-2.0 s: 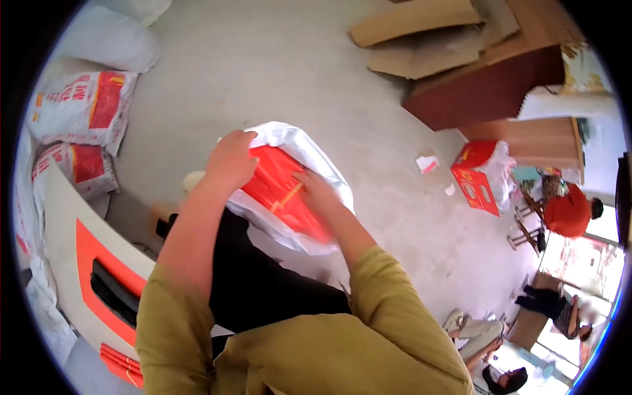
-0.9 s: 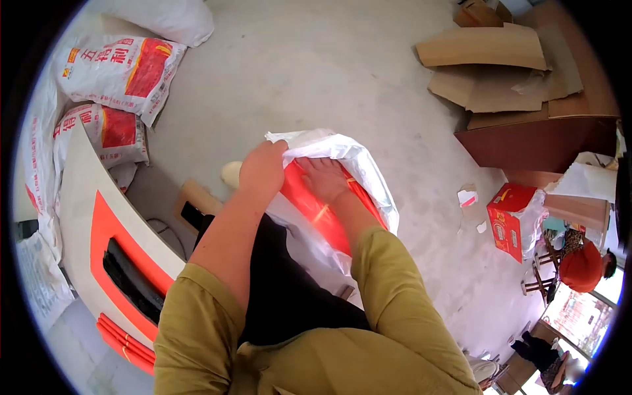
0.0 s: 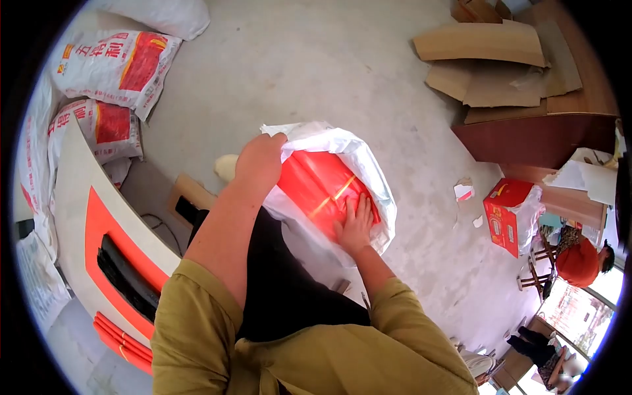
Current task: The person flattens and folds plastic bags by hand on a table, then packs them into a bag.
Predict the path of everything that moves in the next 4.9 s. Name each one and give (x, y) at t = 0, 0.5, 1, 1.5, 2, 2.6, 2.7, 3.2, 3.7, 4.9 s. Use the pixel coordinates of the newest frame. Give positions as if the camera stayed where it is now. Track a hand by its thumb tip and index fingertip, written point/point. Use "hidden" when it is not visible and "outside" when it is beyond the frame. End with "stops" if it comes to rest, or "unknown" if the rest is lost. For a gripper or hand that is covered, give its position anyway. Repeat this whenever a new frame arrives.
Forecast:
white woven sack: (330, 193) (329, 194) (326, 194) (323, 193) (325, 190) (325, 190) (325, 190) (311, 216) (308, 255) (308, 255)
banded bundle of red plastic bags: (324, 199) (320, 202) (318, 204) (316, 202) (313, 222) stops
banded bundle of red plastic bags: (120, 349) (120, 349) (120, 349) (120, 349) (120, 349) (120, 349) (120, 349) (129, 357) (144, 389) (331, 245)
left hand: (275, 151)/(280, 142) (271, 155)/(281, 144) (277, 153)/(282, 146) (268, 154)/(277, 143) (283, 150)/(286, 135) (133, 328)/(113, 317) (132, 352)/(114, 354) (163, 370)/(149, 368) outside (231, 365)/(220, 362)
right hand: (336, 221)/(349, 198) (337, 214)/(359, 188) (338, 219)/(362, 196) (314, 197)/(309, 174) (296, 176)/(297, 155) (324, 204)/(320, 197) (331, 218)/(324, 212) (328, 185)/(321, 171) (170, 388)/(158, 365) (351, 233)/(342, 184)

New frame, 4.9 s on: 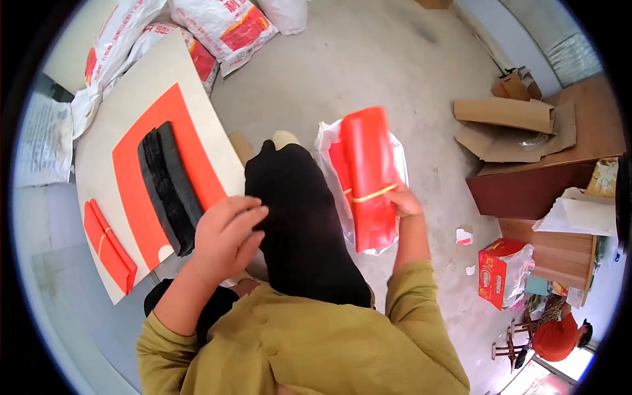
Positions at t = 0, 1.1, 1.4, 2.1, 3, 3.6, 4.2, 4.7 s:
white woven sack: (357, 188) (362, 173) (364, 174) (361, 179) (360, 180) (359, 174) stops
banded bundle of red plastic bags: (371, 183) (369, 164) (373, 160) (366, 161) (366, 164) (372, 178) stops
left hand: (258, 234)/(264, 210) (322, 135)/(320, 134) (325, 133)/(319, 132) (324, 133)/(320, 130) (323, 133)/(318, 129) (371, 148)/(378, 142) (117, 259)/(102, 261) (116, 276)/(112, 269)
right hand: (381, 193)/(381, 163) (324, 178)/(323, 160) (326, 169)/(323, 153) (347, 207)/(340, 192) (350, 224)/(344, 206) (344, 200)/(340, 185) (369, 170)/(375, 156) (344, 147)/(351, 129)

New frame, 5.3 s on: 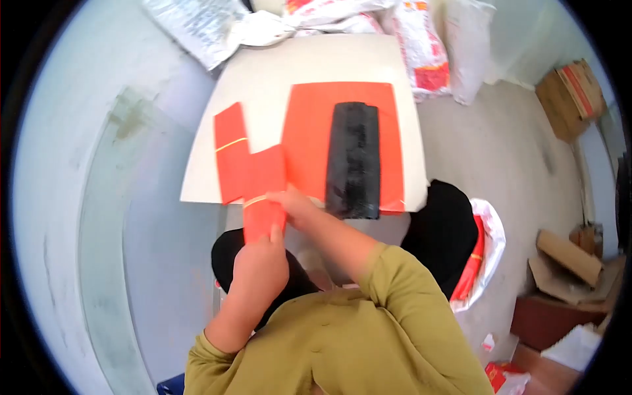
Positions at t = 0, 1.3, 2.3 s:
banded bundle of red plastic bags: (265, 196) (465, 256) (463, 252)
left hand: (274, 255)/(274, 234) (494, 212)/(500, 202) (486, 208)/(486, 206)
right hand: (264, 193)/(260, 185) (477, 258)/(485, 250) (464, 232)/(473, 221)

